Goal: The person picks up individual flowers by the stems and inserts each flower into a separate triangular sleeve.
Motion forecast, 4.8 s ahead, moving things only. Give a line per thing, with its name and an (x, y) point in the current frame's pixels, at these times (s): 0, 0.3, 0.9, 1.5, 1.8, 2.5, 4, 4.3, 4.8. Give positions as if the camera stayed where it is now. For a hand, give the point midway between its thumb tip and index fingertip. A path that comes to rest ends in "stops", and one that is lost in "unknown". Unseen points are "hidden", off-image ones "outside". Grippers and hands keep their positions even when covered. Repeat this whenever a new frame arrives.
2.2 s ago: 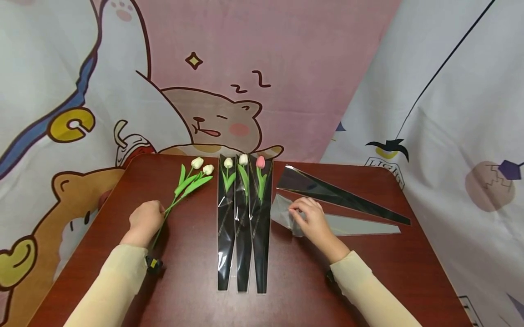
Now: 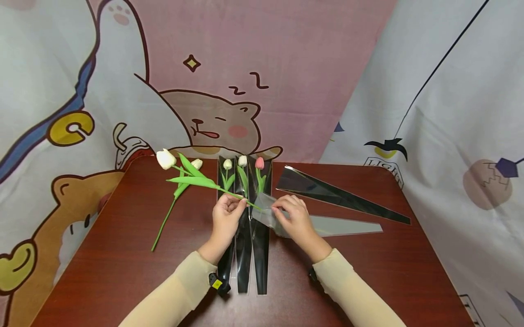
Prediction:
white tulip: (215, 186) (219, 187) (221, 188) (225, 191) (219, 191) (229, 195) (240, 195) (238, 195) (244, 201)

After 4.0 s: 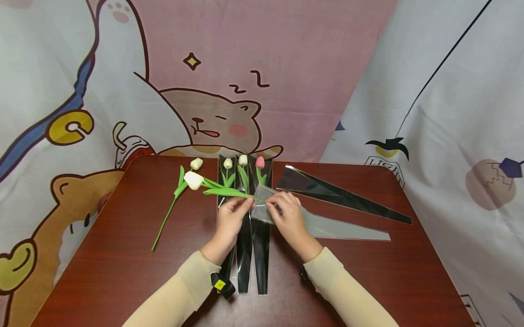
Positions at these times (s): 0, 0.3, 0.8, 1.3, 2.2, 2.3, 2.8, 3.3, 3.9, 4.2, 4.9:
white tulip: (241, 194) (239, 194) (244, 200) (250, 196) (255, 203) (255, 202) (261, 201) (264, 202) (265, 203) (272, 208) (276, 209)
left hand: (254, 199) (253, 199) (255, 199) (248, 199) (247, 199) (242, 197) (232, 192) (239, 193) (244, 196) (250, 201) (252, 200)

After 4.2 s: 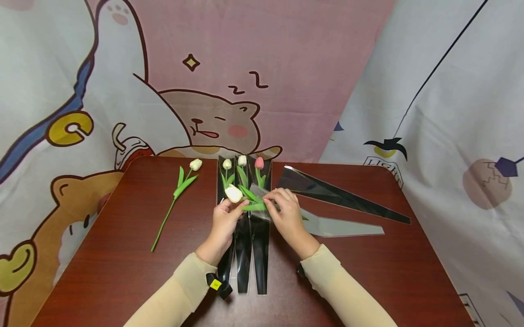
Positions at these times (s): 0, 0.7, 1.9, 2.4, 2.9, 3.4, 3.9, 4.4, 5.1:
white tulip: (271, 208) (275, 209) (280, 211) (287, 212) (290, 214) (289, 214) (287, 213) (285, 208) (270, 197)
grey translucent triangular sleeve: (313, 224) (312, 221) (315, 219) (314, 217) (313, 216) (312, 217) (310, 216) (308, 215) (287, 210)
left hand: (249, 201) (251, 200) (244, 201) (250, 203) (252, 203) (246, 205) (256, 215) (252, 209) (252, 198)
right hand: (266, 200) (265, 201) (268, 200) (267, 202) (265, 202) (265, 201) (263, 201) (280, 193) (290, 197)

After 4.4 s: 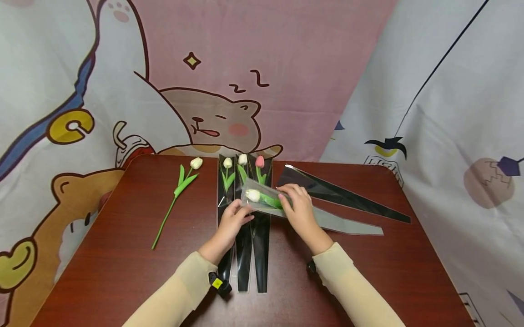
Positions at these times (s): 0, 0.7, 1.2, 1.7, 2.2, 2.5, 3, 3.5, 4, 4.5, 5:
white tulip: (286, 207) (271, 196) (258, 172) (234, 173) (216, 189) (217, 191) (213, 187) stops
grey translucent triangular sleeve: (309, 214) (287, 210) (273, 197) (240, 207) (217, 226) (217, 226) (211, 221) stops
black triangular sleeve: (337, 194) (337, 194) (337, 194) (337, 194) (337, 194) (337, 194) (337, 194) (337, 194) (337, 196) (339, 208) (338, 213)
left hand: (252, 208) (253, 198) (258, 193) (228, 188) (209, 198) (206, 199) (207, 198) (208, 197) (232, 200) (267, 210) (284, 217)
right hand: (281, 193) (290, 197) (282, 185) (249, 188) (229, 200) (228, 201) (225, 197) (263, 195) (321, 192) (327, 206) (298, 219)

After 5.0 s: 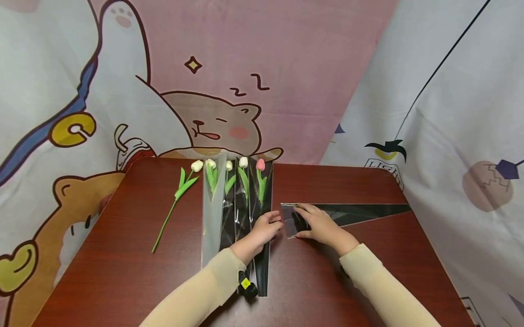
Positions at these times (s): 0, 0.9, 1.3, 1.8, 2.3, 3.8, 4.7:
black triangular sleeve: (338, 215) (338, 220) (335, 221) (333, 222) (329, 222) (336, 226) (337, 226)
left hand: (284, 219) (285, 214) (282, 214) (281, 213) (279, 213) (199, 194) (168, 220)
right hand: (299, 222) (291, 216) (290, 214) (288, 215) (288, 213) (296, 211) (293, 214)

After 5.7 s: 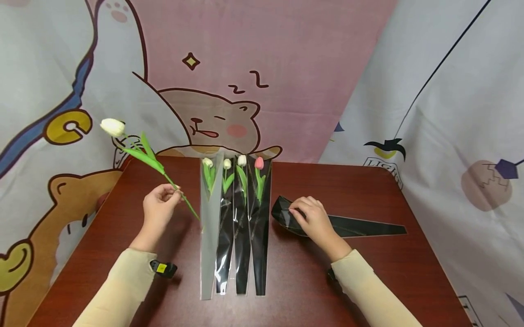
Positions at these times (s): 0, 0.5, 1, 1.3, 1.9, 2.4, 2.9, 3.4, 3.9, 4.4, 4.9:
white tulip: (163, 173) (177, 187) (206, 190) (218, 192) (222, 189) (224, 191) (224, 193) (233, 197) (236, 198) (241, 203) (243, 203)
black triangular sleeve: (334, 225) (331, 225) (323, 227) (320, 227) (319, 227) (320, 227) (321, 228) (321, 229) (322, 231) (319, 229) (317, 227)
left hand: (181, 192) (205, 193) (234, 197) (245, 201) (246, 200) (245, 196) (244, 198) (249, 198) (251, 200) (255, 204) (253, 204)
right hand: (292, 211) (289, 209) (278, 211) (274, 212) (273, 210) (275, 209) (273, 210) stops

